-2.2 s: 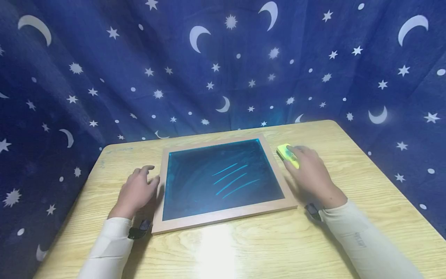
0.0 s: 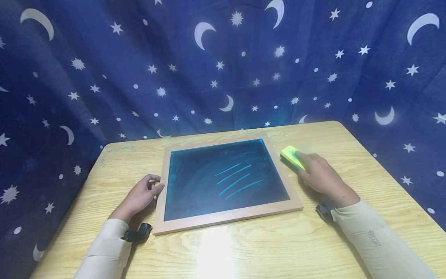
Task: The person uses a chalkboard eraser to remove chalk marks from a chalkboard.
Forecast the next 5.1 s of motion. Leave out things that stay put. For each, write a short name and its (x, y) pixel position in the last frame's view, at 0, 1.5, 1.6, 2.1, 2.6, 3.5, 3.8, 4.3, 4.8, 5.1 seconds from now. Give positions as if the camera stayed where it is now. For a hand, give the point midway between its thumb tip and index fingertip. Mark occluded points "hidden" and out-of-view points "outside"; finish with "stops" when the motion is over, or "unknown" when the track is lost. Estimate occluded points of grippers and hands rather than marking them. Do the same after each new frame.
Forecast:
yellow chalkboard eraser: (295, 160) (279, 173) (279, 174) (279, 174) (278, 175) (276, 177) (274, 180) (269, 183) (262, 189) (256, 197)
right hand: (299, 160) (285, 175) (284, 176) (284, 177) (283, 177) (279, 181) (277, 184) (273, 188) (265, 196) (259, 204)

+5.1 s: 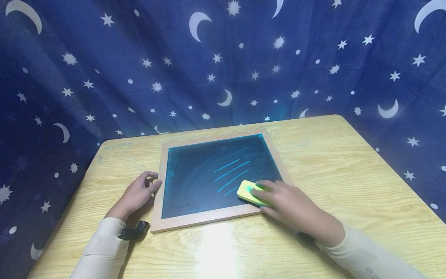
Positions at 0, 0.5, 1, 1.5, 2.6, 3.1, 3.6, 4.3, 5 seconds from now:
yellow chalkboard eraser: (254, 195) (250, 197) (260, 186) (272, 177) (258, 182) (243, 196) (242, 198) (254, 183) (257, 179)
right hand: (258, 201) (253, 206) (263, 194) (277, 185) (260, 190) (247, 205) (245, 207) (257, 191) (260, 187)

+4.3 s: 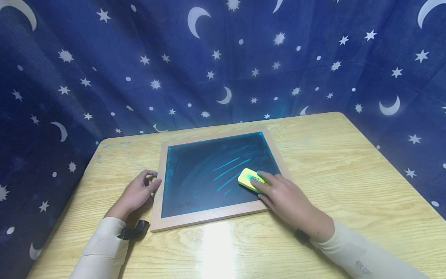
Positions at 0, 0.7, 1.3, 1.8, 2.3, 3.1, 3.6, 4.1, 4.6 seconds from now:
yellow chalkboard eraser: (254, 181) (257, 177) (245, 186) (236, 192) (232, 195) (244, 185) (256, 172) (263, 167) (262, 168)
right hand: (257, 190) (261, 186) (248, 196) (238, 203) (235, 205) (248, 195) (260, 180) (266, 175) (266, 175)

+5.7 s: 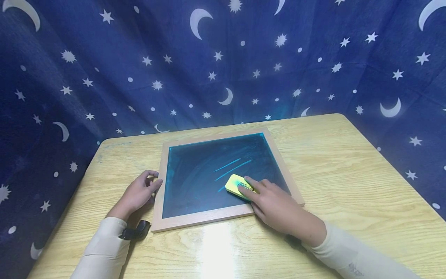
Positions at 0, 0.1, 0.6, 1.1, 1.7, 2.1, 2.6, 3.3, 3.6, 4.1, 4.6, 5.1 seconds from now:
yellow chalkboard eraser: (242, 188) (239, 190) (235, 195) (238, 190) (246, 180) (254, 172) (255, 172) (247, 177) (243, 181) (240, 184) (234, 189) (227, 197)
right hand: (246, 196) (244, 199) (240, 205) (243, 198) (252, 189) (260, 182) (261, 180) (252, 187) (248, 191) (244, 194) (238, 200) (230, 207)

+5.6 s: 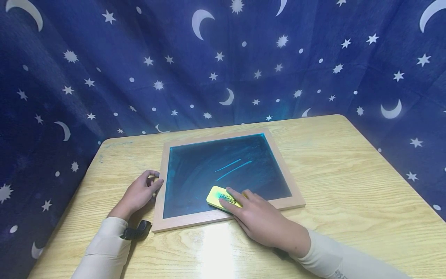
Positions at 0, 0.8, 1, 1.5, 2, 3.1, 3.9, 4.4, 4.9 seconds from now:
yellow chalkboard eraser: (224, 200) (232, 192) (236, 187) (250, 174) (261, 167) (264, 160) (257, 166) (243, 175) (228, 192)
right hand: (227, 209) (235, 201) (240, 196) (254, 183) (267, 174) (268, 163) (262, 170) (247, 182) (233, 200)

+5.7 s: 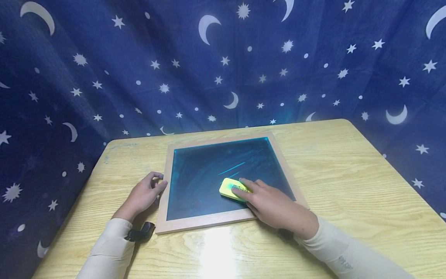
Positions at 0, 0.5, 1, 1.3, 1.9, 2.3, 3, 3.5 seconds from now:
yellow chalkboard eraser: (236, 190) (252, 174) (258, 169) (257, 170) (244, 176) (236, 188) (230, 195) (228, 193)
right hand: (241, 199) (258, 181) (263, 175) (261, 174) (249, 183) (241, 195) (235, 203) (233, 204)

